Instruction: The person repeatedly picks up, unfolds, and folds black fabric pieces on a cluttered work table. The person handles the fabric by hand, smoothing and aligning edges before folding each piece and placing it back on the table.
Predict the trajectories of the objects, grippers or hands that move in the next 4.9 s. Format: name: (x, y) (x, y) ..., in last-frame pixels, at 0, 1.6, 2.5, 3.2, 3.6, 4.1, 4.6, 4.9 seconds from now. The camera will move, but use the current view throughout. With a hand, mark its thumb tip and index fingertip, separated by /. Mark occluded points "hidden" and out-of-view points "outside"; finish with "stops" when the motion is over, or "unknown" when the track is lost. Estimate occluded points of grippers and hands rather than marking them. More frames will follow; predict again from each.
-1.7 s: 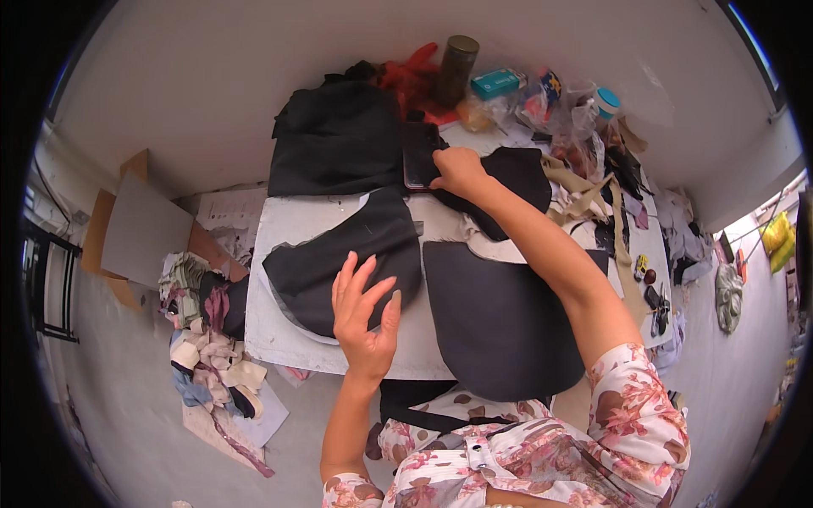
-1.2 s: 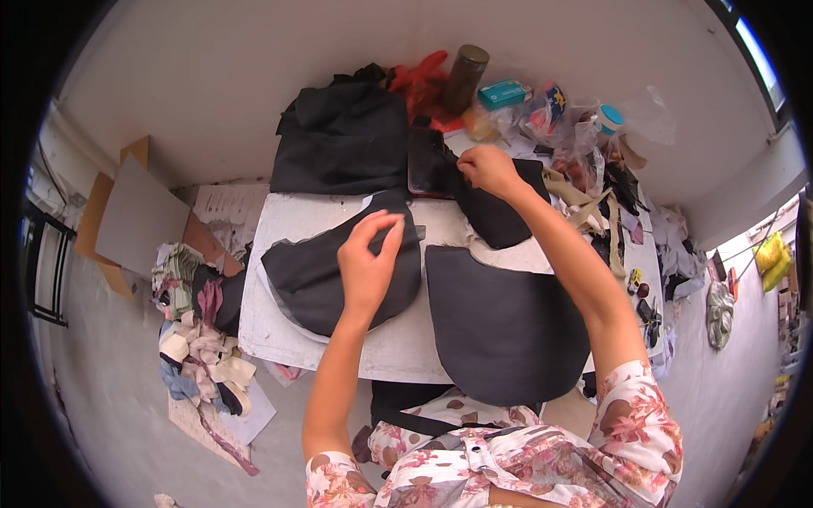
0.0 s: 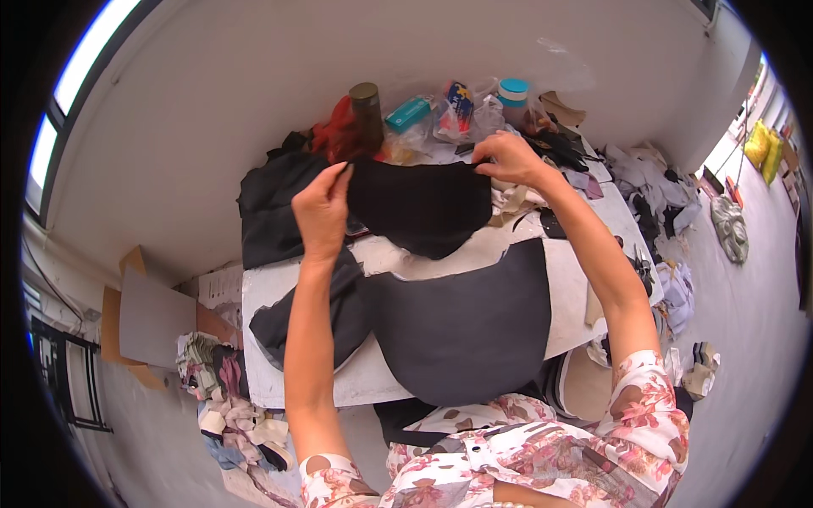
black curved fabric piece: (422, 206) (459, 330) (458, 329) (460, 329) (450, 328) stops
sheer black interfacing piece: (282, 317) (282, 317) (282, 317) (282, 317) (282, 317) (282, 317) (319, 332) (318, 334)
left hand: (350, 170)/(343, 165) (366, 286)/(363, 295) (369, 282)/(361, 291) (369, 290)/(355, 280) (445, 338)/(436, 292) (404, 334)/(388, 304) (295, 359)/(289, 357) (295, 354)/(268, 349)
right hand: (477, 170)/(471, 157) (531, 246)/(536, 245) (499, 391)/(495, 382) (496, 394)/(490, 360) (497, 336)/(487, 284) (477, 304)/(463, 276) (294, 316)/(301, 299) (284, 326)/(280, 316)

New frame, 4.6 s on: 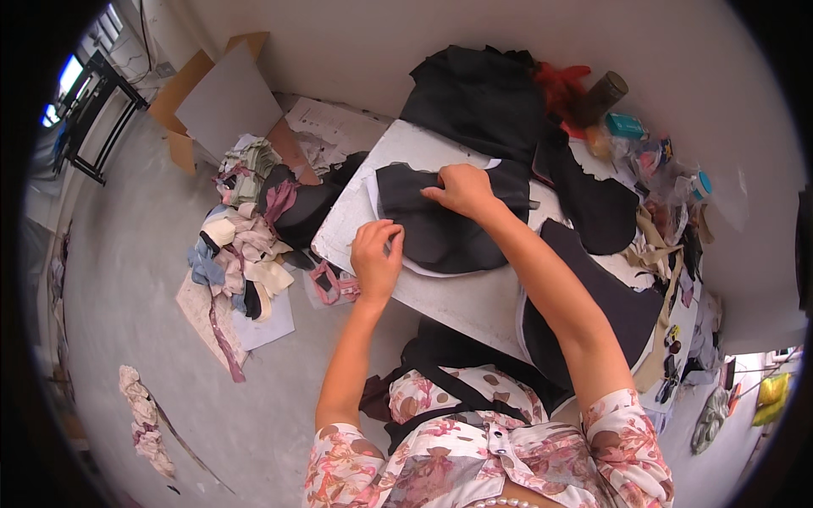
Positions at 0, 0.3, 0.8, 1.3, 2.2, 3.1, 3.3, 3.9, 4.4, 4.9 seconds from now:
sheer black interfacing piece: (447, 229) (453, 231) (435, 230) (496, 230) (571, 340) (569, 320) (579, 322) stops
black curved fabric piece: (594, 206) (594, 206) (594, 206) (594, 206) (594, 206) (594, 206) (594, 206) (594, 206) (601, 216) (604, 226)
left hand: (402, 234)/(399, 229) (407, 231)/(387, 206) (413, 191)/(409, 181) (400, 197)/(394, 186) (538, 250)/(530, 250) (540, 233)/(528, 218) (572, 298)/(585, 256) (575, 305)/(587, 256) (515, 224)/(516, 215) (591, 194)/(585, 184)
right hand: (431, 196)/(448, 187) (418, 198)/(420, 185) (455, 203)/(441, 179) (576, 257)/(585, 235) (655, 334)/(652, 335) (648, 318)/(661, 312) (619, 337)/(650, 300) (621, 261)/(629, 250) (563, 179)/(565, 179) (593, 174)/(589, 175)

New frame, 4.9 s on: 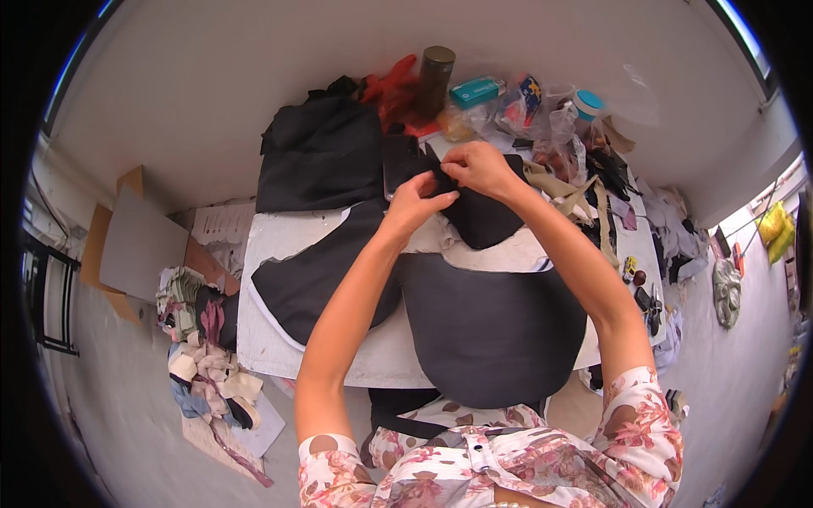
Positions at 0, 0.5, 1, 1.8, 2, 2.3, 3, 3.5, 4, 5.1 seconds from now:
black curved fabric piece: (483, 213) (482, 200) (494, 170) (521, 338) (505, 334) (497, 333) stops
sheer black interfacing piece: (311, 279) (311, 279) (311, 279) (311, 279) (311, 279) (311, 279) (311, 279) (311, 279) (349, 279) (367, 200)
left hand: (450, 191)/(444, 182) (433, 154)/(446, 139) (371, 121)/(379, 123) (377, 277)/(386, 272) (409, 266)/(407, 279) (406, 267)/(391, 280) (474, 334)/(470, 281) (429, 331)/(411, 298) (257, 332)/(260, 325) (304, 249)/(306, 230)
right hand: (444, 168)/(444, 170) (490, 173)/(481, 155) (591, 156)/(586, 150) (621, 271)/(604, 263) (584, 265)/(581, 266) (570, 266)/(581, 268) (525, 324)/(538, 273) (482, 297)/(482, 274) (304, 284)/(306, 281) (392, 203)/(391, 192)

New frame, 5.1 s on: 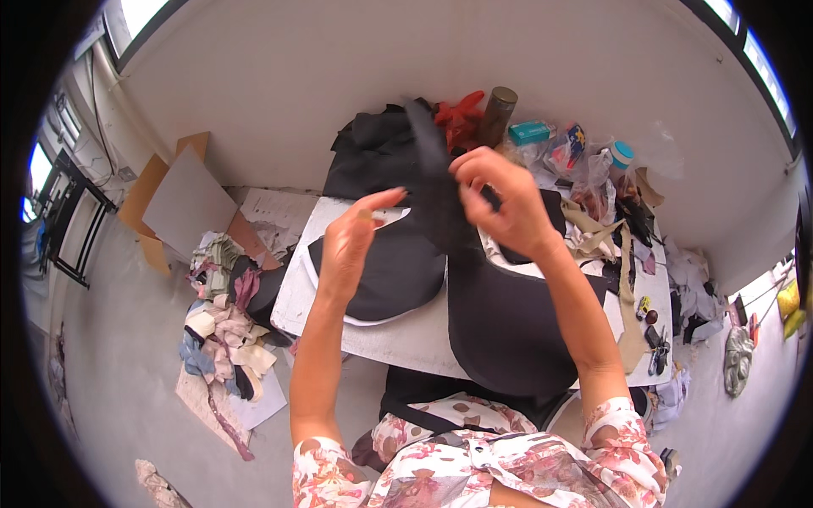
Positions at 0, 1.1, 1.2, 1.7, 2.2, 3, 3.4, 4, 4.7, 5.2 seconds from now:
sheer black interfacing piece: (438, 190) (503, 358) (515, 367) (521, 334) (516, 330) stops
black curved fabric piece: (549, 213) (549, 213) (549, 213) (549, 213) (549, 213) (549, 213) (529, 216) (522, 230) (504, 225) (512, 231)
left hand: (384, 213)/(386, 202) (324, 344)/(308, 335) (361, 328)/(349, 311) (444, 282)/(440, 284) (442, 272)/(435, 275) (500, 323)/(504, 277) (435, 275)/(435, 264) (511, 214)/(503, 201) (470, 221)/(459, 211) (461, 211)/(458, 211)
right hand: (461, 191)/(463, 181) (625, 364)/(630, 346) (638, 367)/(647, 350) (593, 313)/(599, 296) (584, 305)/(602, 279) (541, 290)/(548, 262) (472, 212)/(473, 194) (497, 200)/(496, 192) (526, 218)/(529, 209) (469, 214)/(475, 213)

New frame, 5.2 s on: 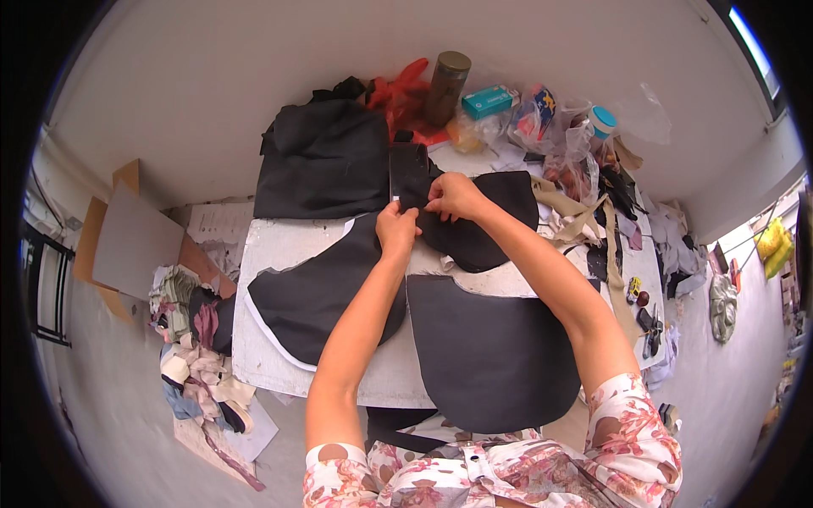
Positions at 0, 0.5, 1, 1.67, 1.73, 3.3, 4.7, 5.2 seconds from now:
black curved fabric piece: (480, 226) (479, 229) (467, 225) (494, 220) (494, 220) (529, 375) (513, 363) (513, 363)
left hand: (417, 207)/(413, 206) (409, 202)/(400, 193) (411, 211)/(409, 202) (491, 152)/(487, 143) (491, 149)/(486, 139) (361, 312)/(361, 298) (479, 367)/(484, 314) (474, 371)/(484, 338)
right hand: (426, 209)/(433, 206) (431, 206)/(435, 203) (452, 184)/(449, 186) (505, 173)/(479, 144) (509, 178)/(492, 155) (637, 309)/(630, 295) (520, 366)/(531, 311) (547, 385)/(551, 369)

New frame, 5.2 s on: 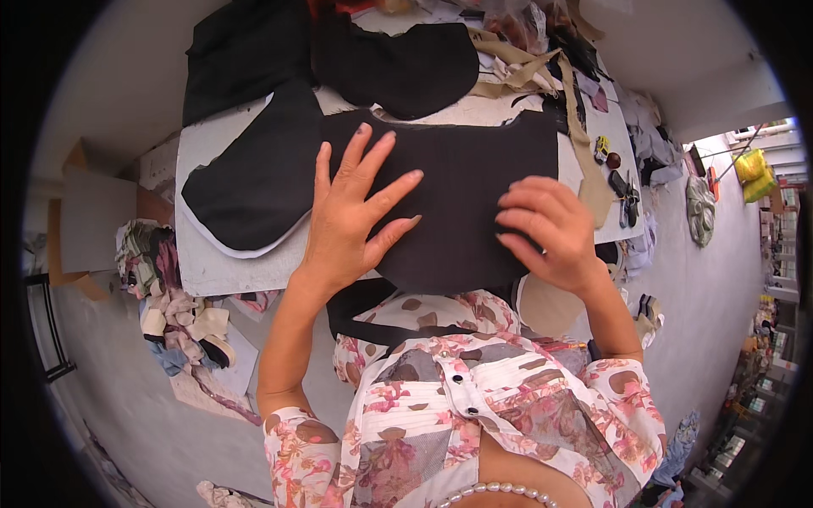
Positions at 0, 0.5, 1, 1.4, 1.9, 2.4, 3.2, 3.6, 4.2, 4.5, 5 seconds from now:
black curved fabric piece: (455, 203) (457, 200) (436, 202) stops
sheer black interfacing piece: (254, 178) (254, 178) (254, 178) (254, 178) (286, 169) (285, 163) (258, 146) (235, 182) (215, 211) (255, 286) (380, 295)
left hand: (412, 222)/(416, 178) (412, 251)/(409, 227) (426, 209)/(420, 150) (280, 196)/(268, 171) (186, 241)/(189, 230) (207, 203)/(196, 193) (217, 201)/(199, 189) (178, 139)/(201, 133) (114, 275)/(102, 258) (142, 293)/(110, 254) (202, 323)/(184, 300)
right hand: (505, 237)/(505, 211) (495, 285)/(502, 268) (495, 197)/(499, 139) (386, 146)/(386, 137) (234, 193)/(237, 187) (232, 186)/(237, 183) (239, 29)/(238, 33) (225, 149)/(204, 137) (353, 137)/(353, 102) (434, 195)/(432, 137) (564, 228)/(559, 157)

